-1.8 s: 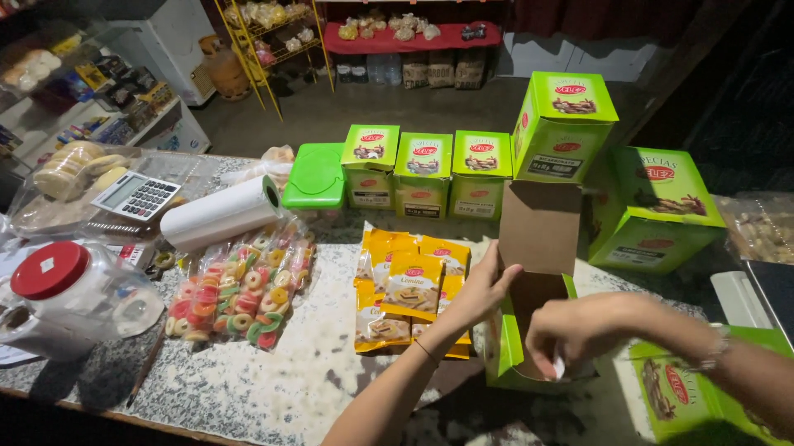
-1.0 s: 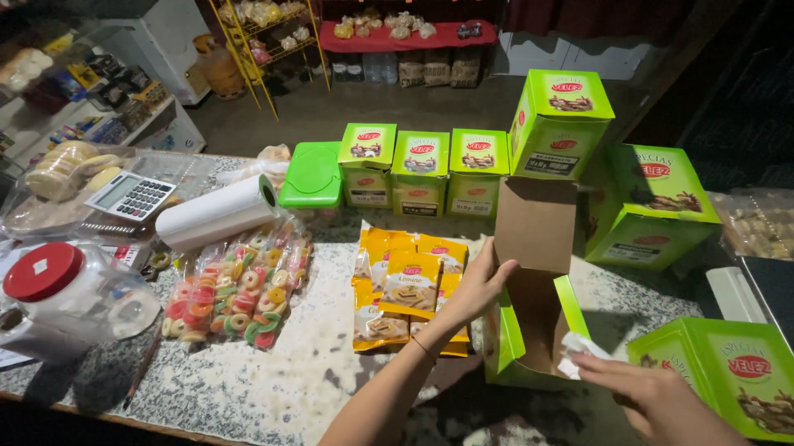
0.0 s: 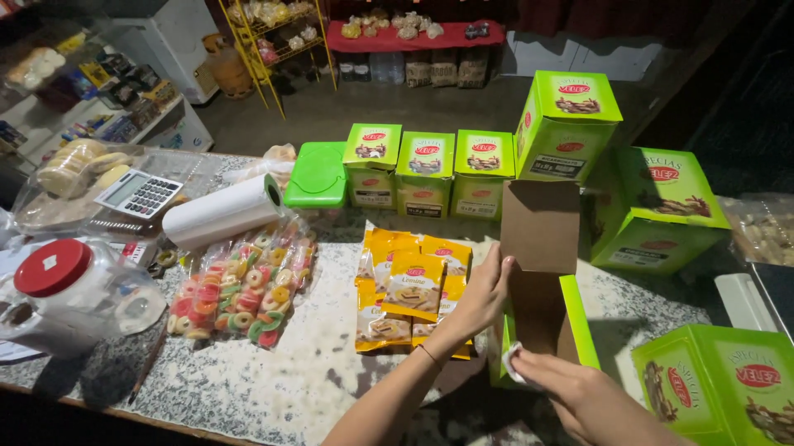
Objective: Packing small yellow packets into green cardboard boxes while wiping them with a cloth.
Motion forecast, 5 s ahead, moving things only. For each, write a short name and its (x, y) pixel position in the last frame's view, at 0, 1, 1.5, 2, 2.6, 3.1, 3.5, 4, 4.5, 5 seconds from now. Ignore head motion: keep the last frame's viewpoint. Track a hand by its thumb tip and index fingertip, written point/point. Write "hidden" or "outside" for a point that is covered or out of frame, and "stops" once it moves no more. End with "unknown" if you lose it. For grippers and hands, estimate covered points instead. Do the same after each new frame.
white wiping cloth: (514, 362) (526, 371) (425, 336) (403, 266) (380, 293) (392, 289) (405, 281) (446, 228) (449, 223) (439, 213)
open green cardboard box: (541, 322) (544, 290) stops
yellow Comino packet: (414, 286) (416, 290) (416, 268) (389, 245) (382, 242) (383, 248) (389, 248) (430, 214) (440, 201) (452, 202)
left hand: (512, 258)/(514, 266) (451, 249)/(423, 227) (426, 267)/(407, 266) (389, 249)/(406, 244) (359, 238)/(395, 236) (369, 237)/(408, 229) (357, 238)/(420, 230) (408, 198)/(460, 205) (410, 183)/(466, 204) (419, 185)/(482, 191)
right hand: (563, 395)/(510, 362) (535, 368)/(548, 347) (445, 313)/(451, 314) (381, 278)/(389, 252) (402, 306)/(373, 277) (430, 305)/(386, 276) (378, 329)/(396, 265) (407, 265)/(437, 208) (408, 265)/(430, 205) (406, 260)/(423, 197)

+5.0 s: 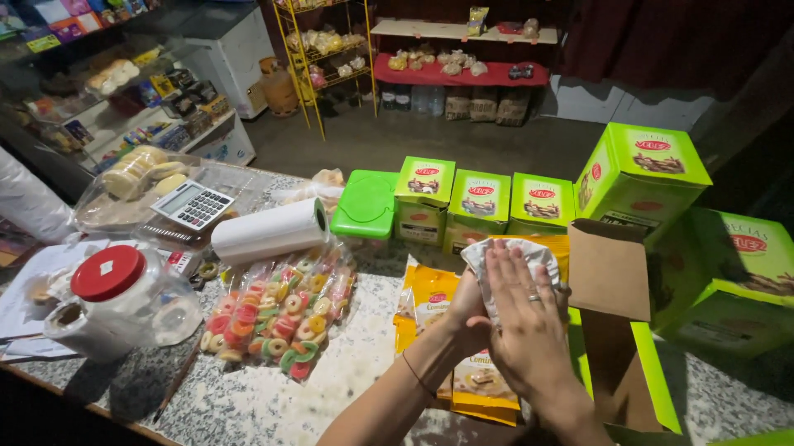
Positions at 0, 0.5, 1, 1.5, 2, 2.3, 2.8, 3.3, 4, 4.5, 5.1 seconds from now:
white wiping cloth: (509, 273) (531, 264) (523, 267) (541, 264) (494, 273) (518, 267) (496, 273) (483, 289) (540, 276) (548, 259) (496, 287)
yellow Comino packet: (531, 266) (526, 264) (522, 261) (516, 258) (495, 249) (498, 254) (490, 249) (480, 246) (471, 251) (498, 268) (488, 253)
left hand: (485, 237)/(554, 252) (481, 240)/(547, 262) (481, 238)/(547, 255) (488, 238)/(514, 280) (457, 220)/(507, 247) (459, 231)/(524, 260) (447, 226)/(506, 264) (437, 222)/(488, 229) (417, 222)/(474, 218) (457, 235)/(480, 252) (470, 243)/(518, 280)
right hand: (468, 321)/(490, 253) (486, 306)/(525, 243) (480, 314)/(510, 246) (508, 290)/(540, 244) (510, 325)/(468, 278) (537, 299)/(518, 253) (513, 314)/(483, 269) (503, 332)/(466, 287) (546, 306)/(536, 273) (542, 283)/(516, 263) (493, 314)/(493, 280)

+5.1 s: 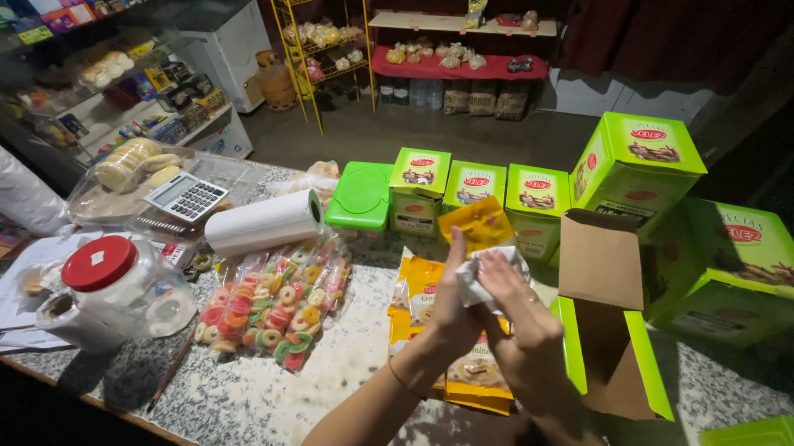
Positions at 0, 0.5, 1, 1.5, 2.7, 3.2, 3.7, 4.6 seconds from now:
white wiping cloth: (488, 275) (484, 267) (521, 251) (529, 252) (482, 269) (475, 291) (512, 279) (562, 308)
yellow Comino packet: (480, 242) (507, 249) (491, 262) (492, 257) (470, 236) (464, 238) (462, 239) (520, 271)
left hand: (462, 231)/(510, 268) (436, 227)/(526, 228) (474, 236)/(535, 238) (488, 241)/(537, 270) (436, 220)/(483, 256) (420, 217)/(460, 208) (414, 211)/(484, 205) (516, 266)/(477, 207)
right hand: (485, 302)/(485, 268) (458, 349)/(470, 253) (491, 329)/(515, 232) (501, 320)/(523, 227) (442, 341)/(467, 257) (478, 317)/(457, 301) (521, 307)/(498, 283) (526, 297)/(552, 278)

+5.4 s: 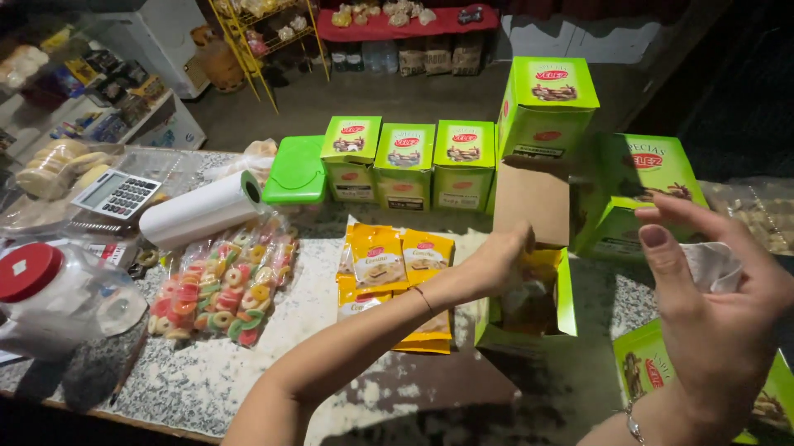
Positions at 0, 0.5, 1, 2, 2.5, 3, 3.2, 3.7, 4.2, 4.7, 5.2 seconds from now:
white wiping cloth: (710, 266) (690, 266) (659, 264) (668, 225) (667, 208) (652, 213) (584, 208) (452, 206) (449, 200) (457, 195) (439, 209)
open green cardboard box: (527, 301) (516, 291) (514, 301) (507, 282) stops
yellow Comino packet: (536, 287) hidden hidden (475, 285) stops
yellow Comino packet: (377, 256) (377, 256) (377, 256) (377, 256) (374, 257) (385, 246) (423, 214) (438, 222) (420, 213) (422, 205) (446, 204)
left hand: (536, 281)/(527, 249) (528, 265)/(531, 276) (529, 298)/(523, 304) (506, 331)/(514, 322) (390, 267)/(351, 253) (387, 239)/(365, 250) (416, 196)/(420, 187) (422, 189)/(448, 196) (394, 182)/(469, 179) (404, 182)/(473, 185) (402, 179)/(453, 168)
right hand: (646, 219)/(660, 203) (628, 222)/(636, 204) (596, 230)/(606, 211) (654, 210)/(670, 196) (652, 215)/(671, 210) (637, 203)/(660, 191) (568, 200)/(581, 183) (459, 227)/(452, 187) (412, 256)/(436, 177) (419, 252)/(450, 173) (402, 258)/(424, 185)

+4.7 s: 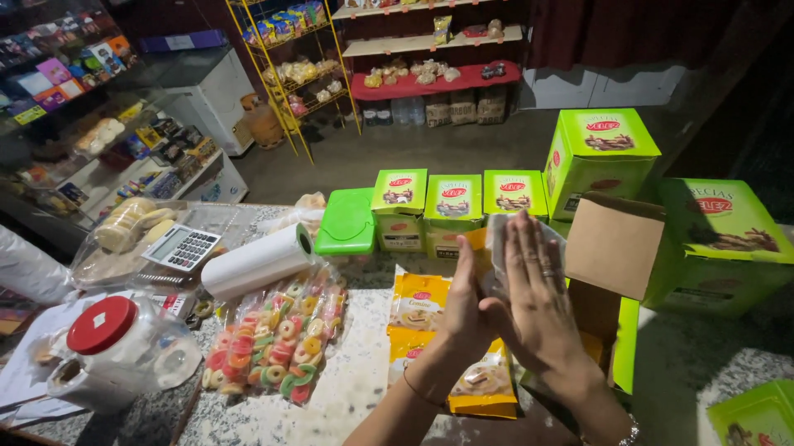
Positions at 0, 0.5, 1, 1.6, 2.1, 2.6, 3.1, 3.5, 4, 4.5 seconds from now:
white wiping cloth: (521, 248) (502, 263) (535, 239) (496, 265) (505, 248) (473, 286) (494, 274) (466, 301) (515, 278) (549, 257)
yellow Comino packet: (481, 258) (506, 257) (509, 274) (484, 252) (468, 257) (458, 246) (452, 243) stops
left hand: (465, 236)/(533, 237) (461, 233)/(510, 220) (461, 238)/(479, 288) (442, 231)/(478, 207) (426, 228)/(462, 200) (408, 222)/(441, 194) (403, 223)/(437, 196) (397, 222)/(432, 195) stops
right hand: (486, 308)/(510, 226) (467, 314)/(484, 238) (556, 262)/(544, 222) (484, 306)/(468, 255) (515, 294)/(497, 235) (465, 329)/(438, 287) (515, 300)/(472, 263) (453, 318)/(434, 303) (502, 308)/(484, 293) (569, 277)/(546, 246)

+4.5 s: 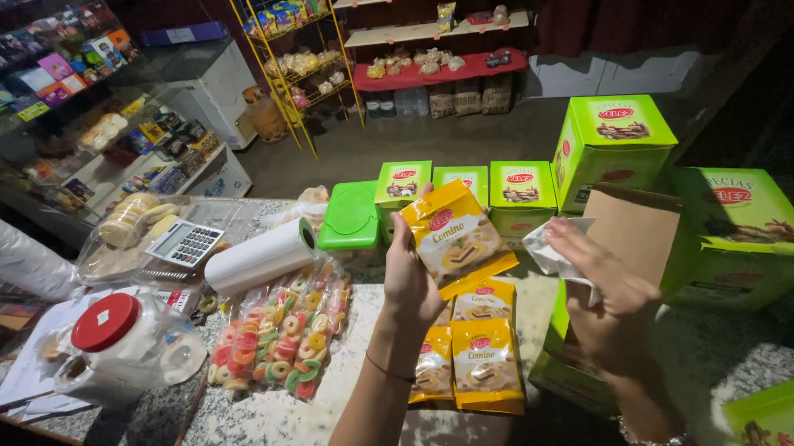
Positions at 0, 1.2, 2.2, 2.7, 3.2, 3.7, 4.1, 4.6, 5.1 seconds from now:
white wiping cloth: (558, 250) (559, 265) (507, 248) (503, 256) (510, 248) (510, 246) (476, 267) (494, 252) (503, 248)
yellow Comino packet: (457, 239) (500, 250) (507, 236) (511, 228) (496, 239) (481, 249) (463, 237) (466, 247) (473, 243)
left hand: (396, 213)/(432, 184) (477, 220)/(486, 237) (446, 225)/(526, 202) (452, 219)/(509, 197) (448, 225)/(500, 195) (455, 223)/(502, 197) (415, 214)/(460, 185) (422, 214)/(467, 187) (459, 222)/(501, 237)
right hand: (579, 272)/(556, 240) (530, 258)/(547, 241) (469, 333)/(475, 241) (462, 352)/(467, 250) (468, 333)/(487, 237) (465, 312)/(494, 234) (488, 312)/(455, 264) (543, 286)/(501, 246) (543, 294)/(510, 252)

